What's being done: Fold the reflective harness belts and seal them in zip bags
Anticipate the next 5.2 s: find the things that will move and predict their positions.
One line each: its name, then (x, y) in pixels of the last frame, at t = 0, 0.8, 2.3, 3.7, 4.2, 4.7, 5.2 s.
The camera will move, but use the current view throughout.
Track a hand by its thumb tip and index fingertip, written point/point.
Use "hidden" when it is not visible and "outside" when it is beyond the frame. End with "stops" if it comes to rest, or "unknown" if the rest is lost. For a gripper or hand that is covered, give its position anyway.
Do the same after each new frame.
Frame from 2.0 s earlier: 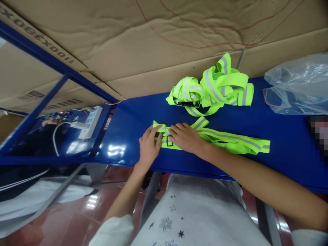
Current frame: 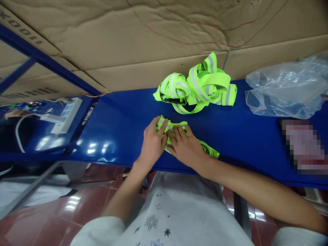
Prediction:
neon green reflective harness belt: (174, 131) (175, 133) (180, 128) (187, 129) (182, 127) (174, 128) (184, 126)
left hand: (166, 132)/(168, 120) (163, 128)/(164, 119) (171, 125)/(177, 114) (178, 132)/(183, 122) (173, 132)/(178, 126) (164, 127)/(153, 111) (175, 125)/(180, 113)
right hand: (167, 146)/(169, 130) (182, 128)/(182, 120) (189, 125)/(181, 115) (194, 125)/(195, 124) (173, 141)/(172, 122) (176, 135)/(174, 122) (174, 138)/(176, 126)

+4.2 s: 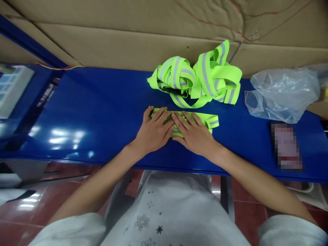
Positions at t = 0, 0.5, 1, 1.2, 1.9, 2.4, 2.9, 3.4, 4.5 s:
neon green reflective harness belt: (182, 123) (173, 123) (185, 122) (186, 122) (186, 123) (183, 124) (191, 140) (184, 139) (191, 149)
left hand: (172, 128)/(177, 121) (161, 122)/(150, 101) (176, 121)/(182, 107) (181, 121)/(185, 109) (185, 124)/(189, 117) (180, 123)/(173, 103) (185, 138)/(202, 122) (189, 148)/(194, 122) (188, 149)/(196, 126)
right hand: (172, 138)/(171, 116) (174, 131)/(172, 116) (173, 135)/(175, 121) (173, 135)/(175, 122) (187, 141)/(185, 124) (191, 148)/(185, 129) (194, 145)/(192, 146) (190, 142)/(196, 147) (189, 140)/(192, 136)

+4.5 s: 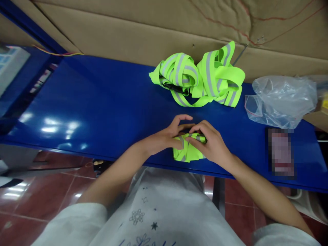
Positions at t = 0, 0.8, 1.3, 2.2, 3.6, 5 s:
neon green reflective harness belt: (188, 148) (196, 143) (198, 148) (175, 136) (176, 135) (195, 125)
clear zip bag: hidden hidden hidden (261, 104) (205, 118) (202, 120)
left hand: (184, 148)/(195, 125) (195, 149)/(199, 136) (207, 155)/(200, 130) (177, 135)/(169, 123) (178, 133)/(169, 128) (186, 137)/(187, 125)
right hand: (187, 138)/(190, 135) (193, 141)/(195, 140) (193, 147)/(198, 136) (263, 99)/(263, 97) (196, 152)/(191, 145) (189, 141)/(192, 131)

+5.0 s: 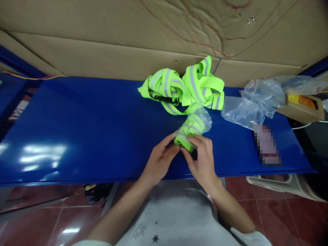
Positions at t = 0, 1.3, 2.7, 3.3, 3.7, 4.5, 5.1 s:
neon green reflective harness belt: (190, 133) (197, 130) (165, 150) (164, 144) (160, 147) (165, 139) (165, 139)
clear zip bag: (195, 127) (197, 134) (165, 145) (164, 139) (161, 142) (165, 134) (166, 134)
left hand: (183, 145)/(182, 133) (189, 155)/(186, 144) (160, 122)/(164, 104) (156, 113)/(164, 104) (159, 114)/(164, 105) (158, 110)/(163, 114) (159, 111)/(162, 113)
right hand: (186, 148)/(187, 139) (199, 148)/(201, 148) (191, 131)/(187, 129) (189, 129)/(193, 131) (191, 129)/(192, 135) (191, 119)/(193, 124) (190, 123)/(194, 125)

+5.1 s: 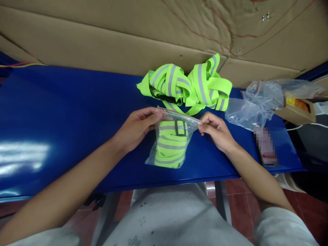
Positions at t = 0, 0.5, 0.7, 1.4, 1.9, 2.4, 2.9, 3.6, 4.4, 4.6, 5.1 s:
neon green reflective harness belt: (171, 143) (172, 143) (172, 144) (174, 148) (178, 153) (179, 159) (180, 160) (179, 157) (180, 161) (180, 162) (182, 164)
clear zip bag: (172, 138) (172, 138) (172, 138) (174, 143) (177, 149) (178, 155) (178, 156) (178, 154) (179, 158) (179, 158) (181, 161)
left hand: (165, 113)/(168, 115) (165, 113)/(168, 115) (166, 114)/(168, 116) (170, 120)/(171, 120) (175, 124)/(174, 126) (179, 132)/(177, 132) (178, 133)/(177, 133) (175, 125)/(174, 131) (178, 132)/(181, 133) (178, 132)/(183, 134) (180, 135)/(185, 134)
right hand: (197, 125)/(201, 128) (199, 123)/(201, 126) (198, 124)/(201, 127) (196, 126)/(200, 129) (195, 129)/(199, 132) (194, 135)/(195, 135) (191, 135)/(195, 136) (193, 133)/(195, 135) (192, 136)/(192, 137) (192, 137)/(191, 136) (188, 137)/(190, 139)

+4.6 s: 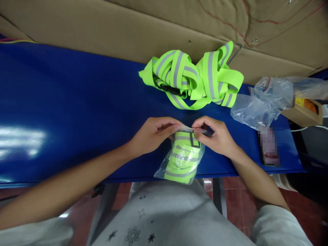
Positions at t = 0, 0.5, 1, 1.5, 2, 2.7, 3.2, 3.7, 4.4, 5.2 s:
neon green reflective harness belt: (183, 157) (185, 160) (183, 162) (176, 154) (181, 151) (165, 89) (111, 70) (59, 51) (59, 75) (59, 75)
clear zip bag: (182, 154) (184, 157) (182, 160) (175, 150) (181, 147) (165, 79) (107, 67) (52, 55) (55, 70) (55, 70)
neon green reflective harness belt with black patch: (171, 74) (171, 74) (171, 74) (171, 74) (171, 74) (171, 74) (171, 74) (171, 74) (171, 74) (165, 83)
left hand: (182, 127)/(186, 128) (184, 129)/(188, 129) (185, 133)/(185, 135) (179, 123)/(176, 125) (174, 118)/(177, 118) (162, 108)/(149, 77) unknown
right hand: (196, 132)/(195, 131) (192, 132)/(193, 135) (190, 135)/(189, 135) (192, 129)/(191, 129) (199, 125)/(196, 126) (220, 114)/(226, 96) (269, 89)/(266, 85) (230, 98)/(226, 99) (193, 125)/(188, 114) (197, 124)/(193, 106)

